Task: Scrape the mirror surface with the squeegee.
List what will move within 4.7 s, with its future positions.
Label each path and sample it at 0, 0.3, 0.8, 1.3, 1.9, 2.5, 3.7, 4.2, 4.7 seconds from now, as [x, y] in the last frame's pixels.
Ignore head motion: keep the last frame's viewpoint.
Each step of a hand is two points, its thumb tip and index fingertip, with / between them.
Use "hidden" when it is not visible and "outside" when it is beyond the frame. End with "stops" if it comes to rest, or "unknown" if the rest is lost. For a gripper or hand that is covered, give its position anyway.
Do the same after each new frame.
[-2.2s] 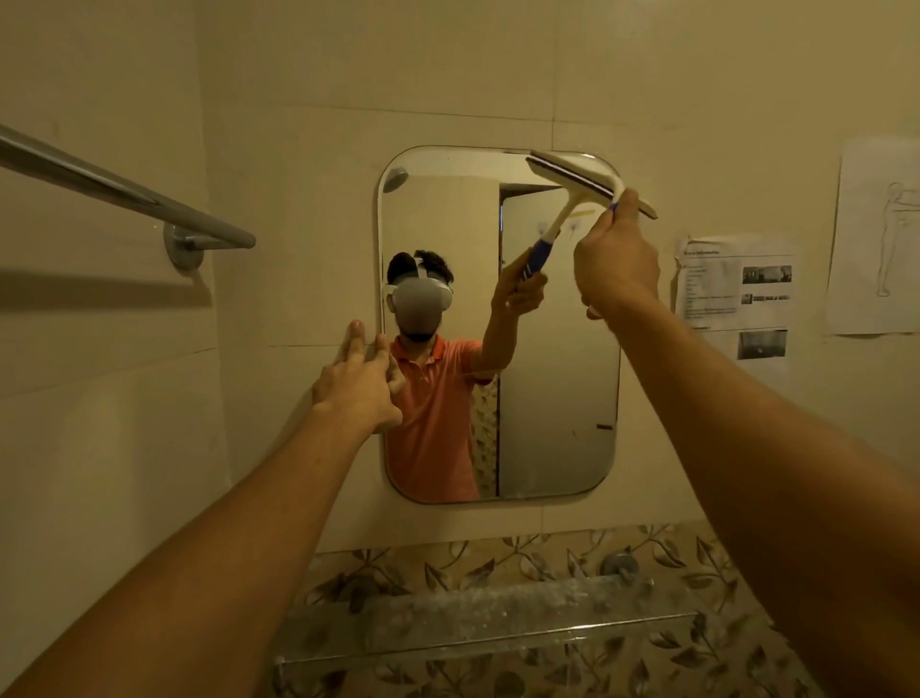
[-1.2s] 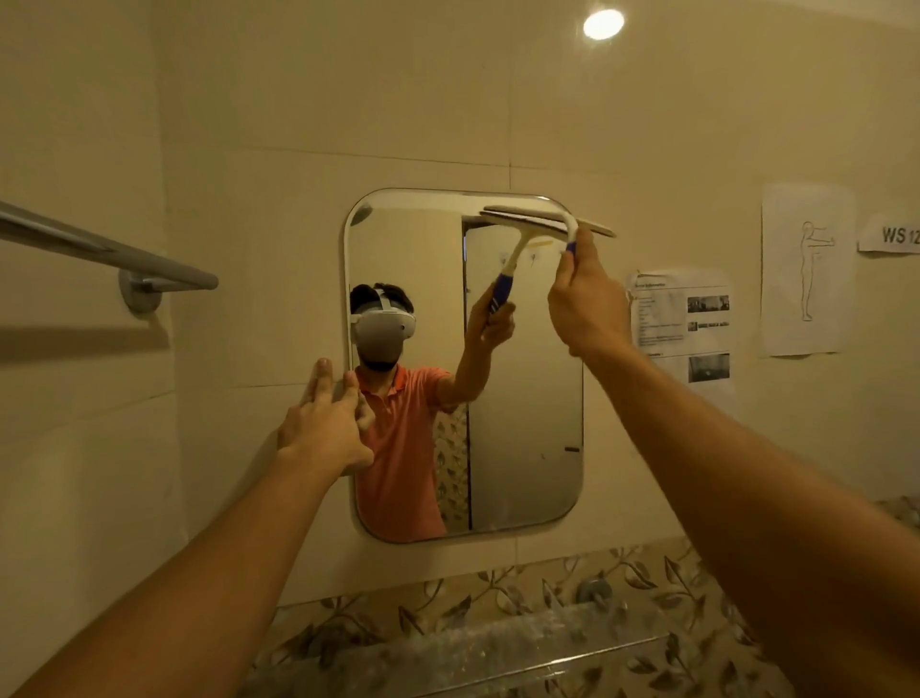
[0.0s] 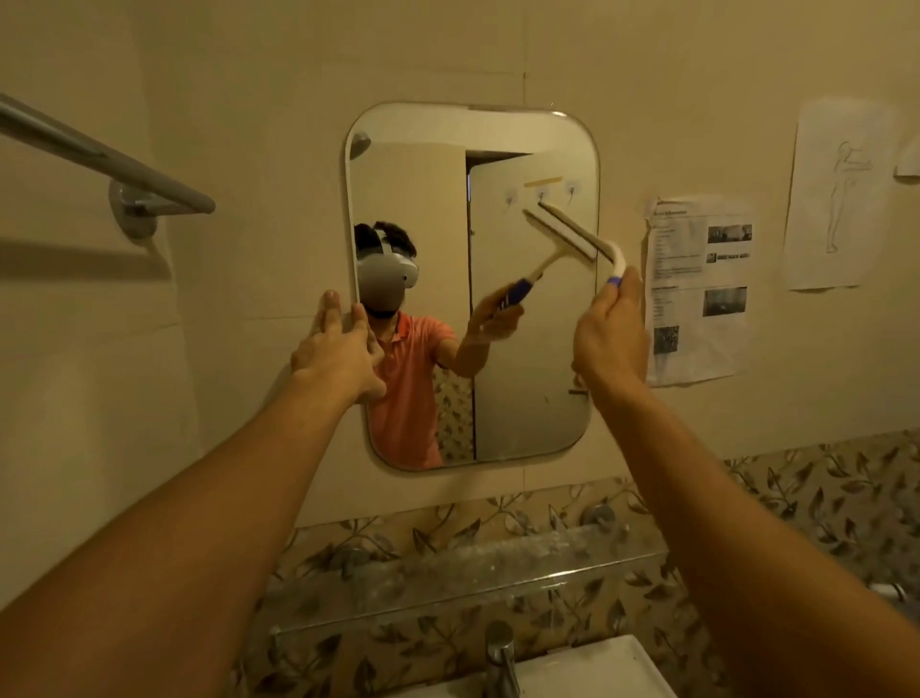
white squeegee with blue handle: [618, 268] [592, 321] [535, 432] [525, 204] [497, 418] [458, 264] [402, 380] [450, 430] [512, 453]
left hand: [370, 387]/[354, 298] [369, 392]/[353, 301] [371, 387]/[354, 300] [371, 388]/[354, 302] [361, 386]/[356, 305] [323, 367]/[350, 300] [323, 344]/[356, 295] [331, 359]/[355, 297] [344, 369]/[358, 300]
right hand: [610, 285]/[628, 261] [571, 343]/[603, 321] [512, 469]/[545, 436] [517, 238]/[548, 193] [495, 484]/[521, 430] [464, 322]/[484, 264] [449, 438]/[428, 376] [497, 502]/[481, 437] [553, 521]/[546, 457]

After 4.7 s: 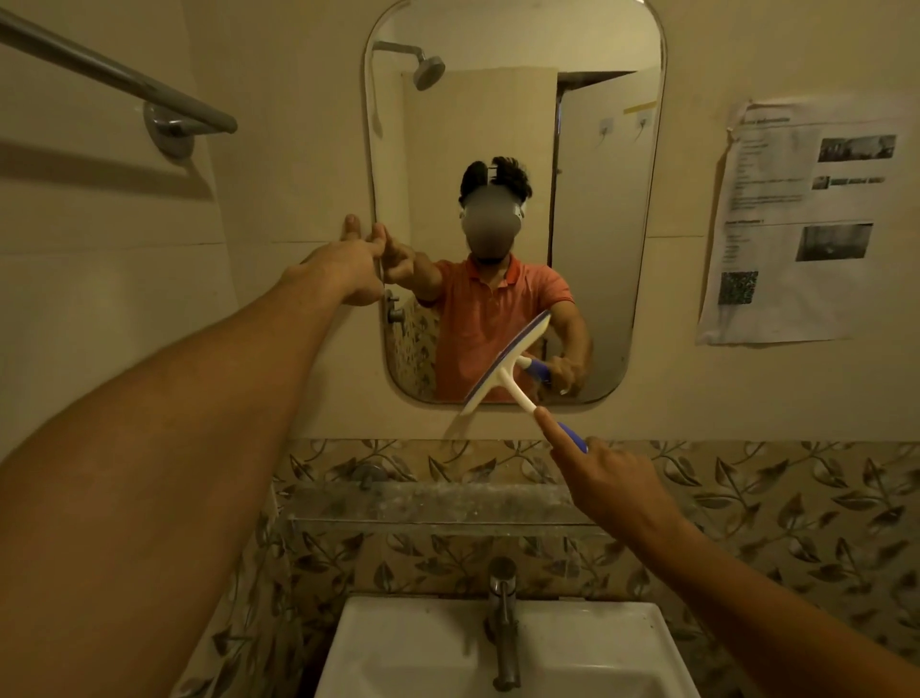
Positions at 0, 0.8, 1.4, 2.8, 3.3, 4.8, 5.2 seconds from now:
white squeegee with blue handle: [519, 394] [515, 370] [624, 183] [639, 315] [524, 421] [506, 439] [527, 422]
right hand: [558, 470]/[549, 402] [548, 446]/[543, 377] [609, 216]/[651, 177] [611, 338]/[652, 323] [490, 446]/[533, 429] [492, 507]/[521, 463] [509, 486]/[542, 442]

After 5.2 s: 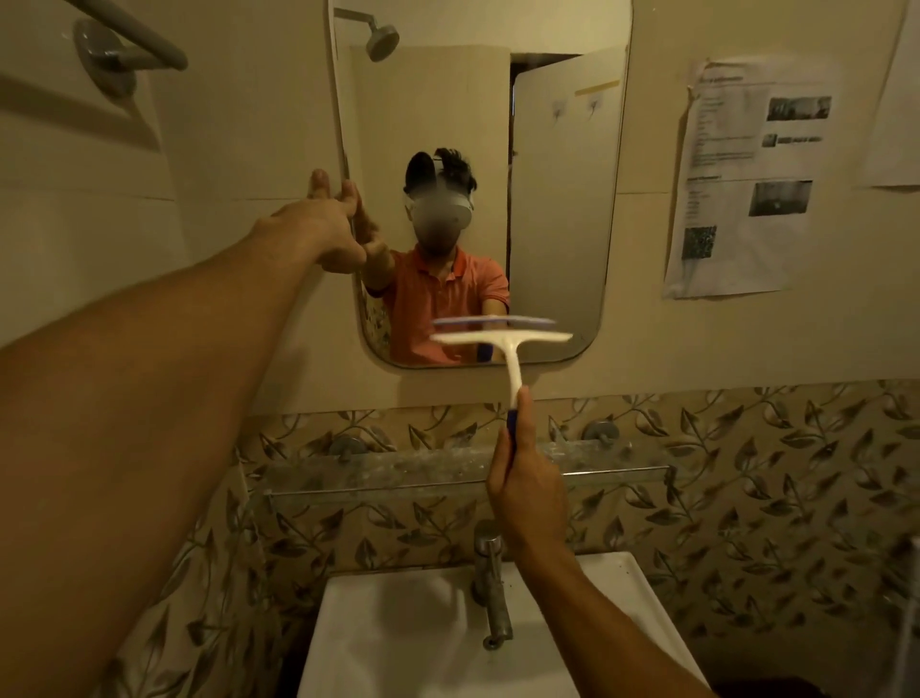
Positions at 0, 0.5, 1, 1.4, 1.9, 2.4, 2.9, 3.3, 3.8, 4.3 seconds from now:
white squeegee with blue handle: [515, 371] [503, 346] [489, 368] [462, 257] [452, 406] [463, 322] [432, 94] [434, 294] [427, 374] outside
left hand: [343, 265]/[348, 183] [356, 261]/[347, 183] [345, 258]/[345, 181] [353, 251]/[344, 178] [355, 251]/[344, 178] [323, 255]/[345, 177] [321, 258]/[343, 179] [303, 250]/[346, 179] [301, 250]/[345, 177] [309, 245]/[342, 181]
right hand: [499, 436]/[531, 389] [491, 405]/[521, 360] [474, 432]/[506, 380] [445, 316]/[483, 269] [444, 456]/[469, 409] [453, 388]/[482, 333] [419, 150]/[452, 91] [426, 363]/[448, 303] [417, 441]/[440, 382] [397, 1]/outside

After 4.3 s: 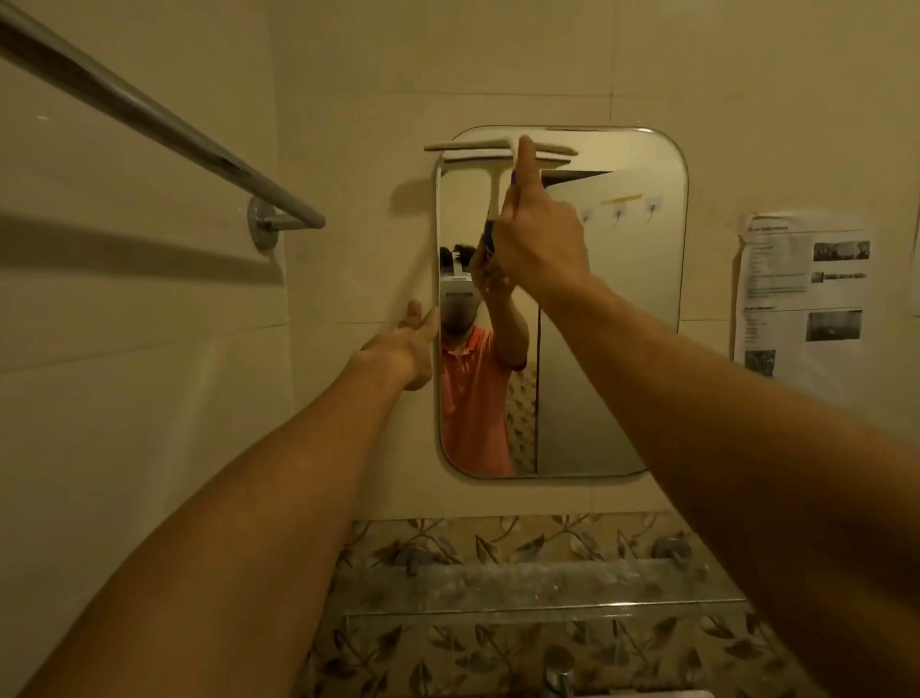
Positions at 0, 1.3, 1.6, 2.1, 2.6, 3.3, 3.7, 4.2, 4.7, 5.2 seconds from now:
white squeegee with blue handle: [517, 158] [554, 429] [581, 164] [571, 181] [577, 385] [635, 399] [666, 140] [655, 176] [651, 388] [646, 497]
right hand: [514, 193]/[534, 133] [540, 488]/[558, 430] [579, 196]/[595, 142] [559, 230]/[582, 167] [562, 445]/[587, 392] [623, 456]/[638, 397] [664, 171]/[675, 118] [649, 215]/[669, 158] [643, 438]/[664, 382] [644, 555]/[660, 495]

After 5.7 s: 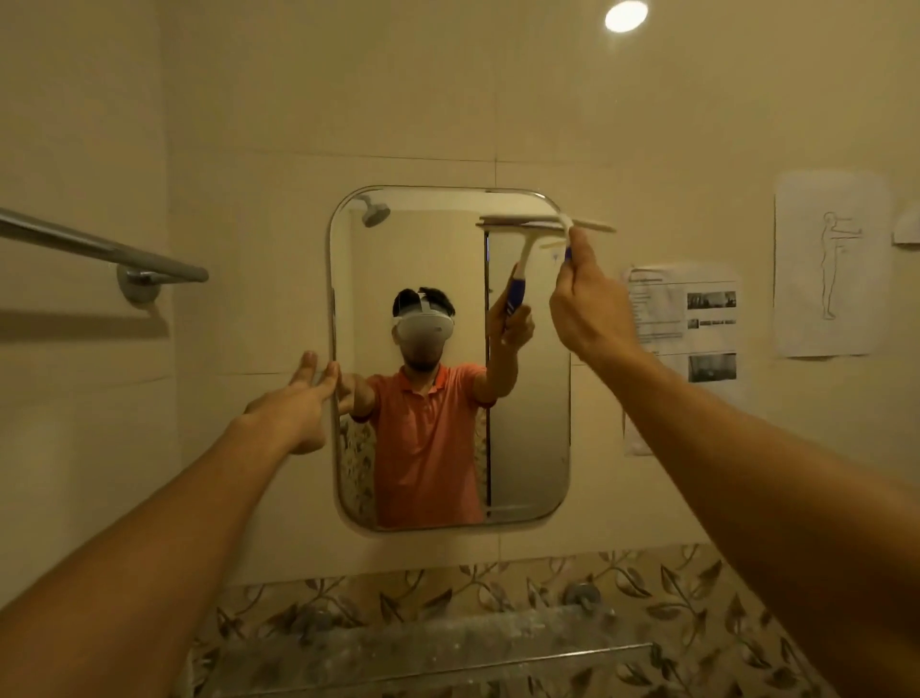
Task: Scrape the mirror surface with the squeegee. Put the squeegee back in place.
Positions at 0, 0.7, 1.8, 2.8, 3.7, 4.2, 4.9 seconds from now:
white squeegee with blue handle: [568, 232] [546, 363] [524, 549] [577, 562] [555, 517] [684, 469] [856, 602]
left hand: [294, 433]/[333, 362] [320, 437]/[331, 363] [310, 443]/[332, 366] [321, 441]/[334, 363] [446, 522]/[453, 517] [680, 514]/[685, 565] [868, 625]/[885, 676]
right hand: [566, 257]/[577, 214] [538, 410]/[555, 360] [527, 618]/[544, 558] [579, 622]/[592, 563] [559, 573]/[565, 541] [694, 515]/[691, 493] [875, 640]/[861, 633]

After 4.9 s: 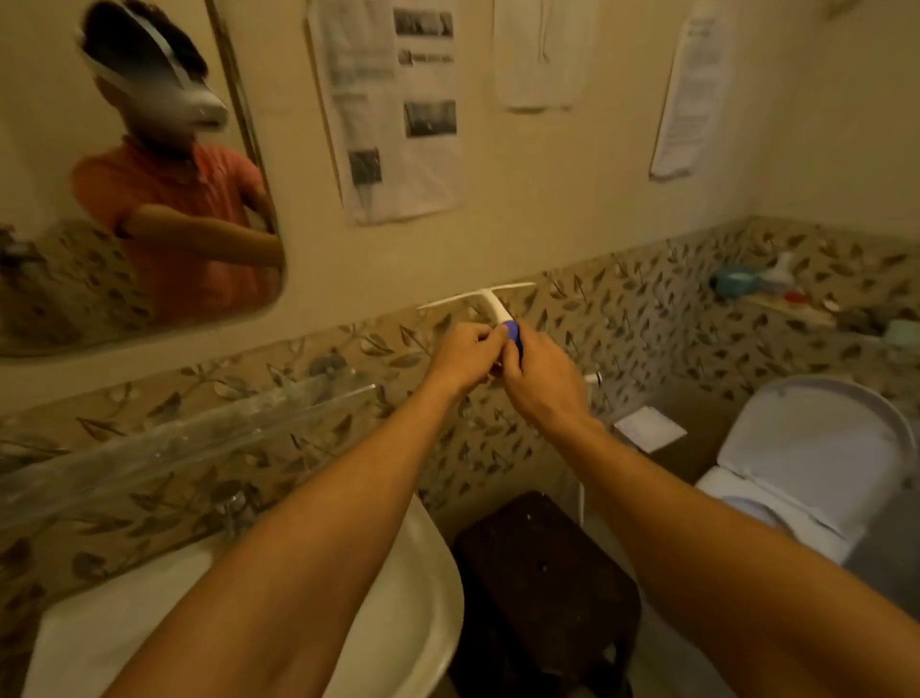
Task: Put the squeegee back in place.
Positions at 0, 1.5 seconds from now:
white squeegee with blue handle: [500, 312] [537, 543]
left hand: [504, 326]/[507, 357] [546, 565]/[549, 581]
right hand: [505, 336]/[505, 334] [550, 569]/[553, 563]

